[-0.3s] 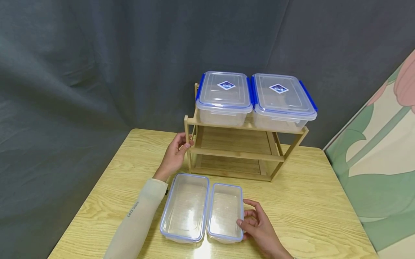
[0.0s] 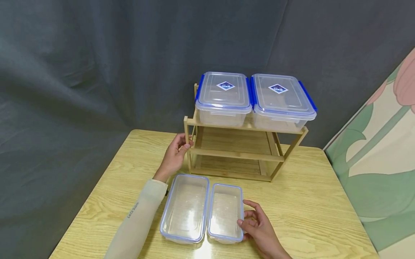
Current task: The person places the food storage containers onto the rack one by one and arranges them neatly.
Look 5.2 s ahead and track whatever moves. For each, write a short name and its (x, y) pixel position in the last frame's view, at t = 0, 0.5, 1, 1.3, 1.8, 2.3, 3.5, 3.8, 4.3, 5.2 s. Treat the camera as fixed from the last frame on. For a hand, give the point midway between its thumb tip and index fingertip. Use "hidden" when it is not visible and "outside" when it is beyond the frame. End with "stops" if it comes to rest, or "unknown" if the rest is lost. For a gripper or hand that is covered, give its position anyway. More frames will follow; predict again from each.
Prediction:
small clear container with light blue rim: (226, 212) (226, 212) (227, 212) (226, 211) (228, 206) (229, 202) (223, 186) (223, 180) (219, 166) (216, 151)
right hand: (245, 212) (244, 211) (245, 210) (245, 209) (247, 206) (247, 202) (245, 187) (245, 181) (242, 167) (238, 157)

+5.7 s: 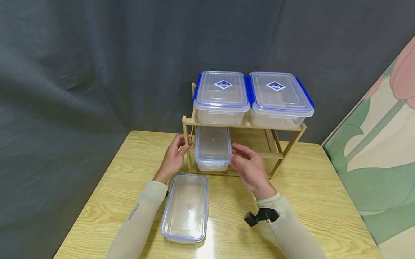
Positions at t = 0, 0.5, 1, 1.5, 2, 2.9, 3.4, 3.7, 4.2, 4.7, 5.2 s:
right hand: (236, 150) (234, 145) (233, 142) (234, 143) (234, 149) (226, 177) (219, 197) (214, 206) (209, 218) (207, 221) (206, 221)

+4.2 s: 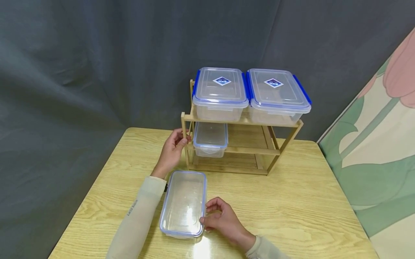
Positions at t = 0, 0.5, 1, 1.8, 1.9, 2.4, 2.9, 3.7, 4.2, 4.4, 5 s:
larger clear container with light blue rim: (184, 204) (183, 204) (182, 204) (186, 205) (186, 205) (190, 204) (193, 202) (201, 200) (209, 200) (212, 199) (225, 193)
right hand: (208, 214) (205, 217) (205, 216) (210, 210) (210, 210) (215, 209) (218, 207) (227, 205) (236, 206) (240, 207) (256, 201)

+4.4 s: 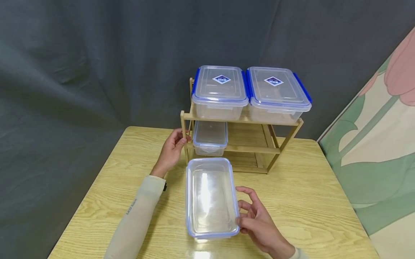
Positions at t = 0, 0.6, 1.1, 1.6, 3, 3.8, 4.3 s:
larger clear container with light blue rim: (212, 198) (225, 191) (238, 184) (250, 179) (252, 150) (251, 144) (250, 142)
right hand: (240, 206) (255, 200) (269, 196) (281, 192) (280, 158) (278, 147) (277, 144)

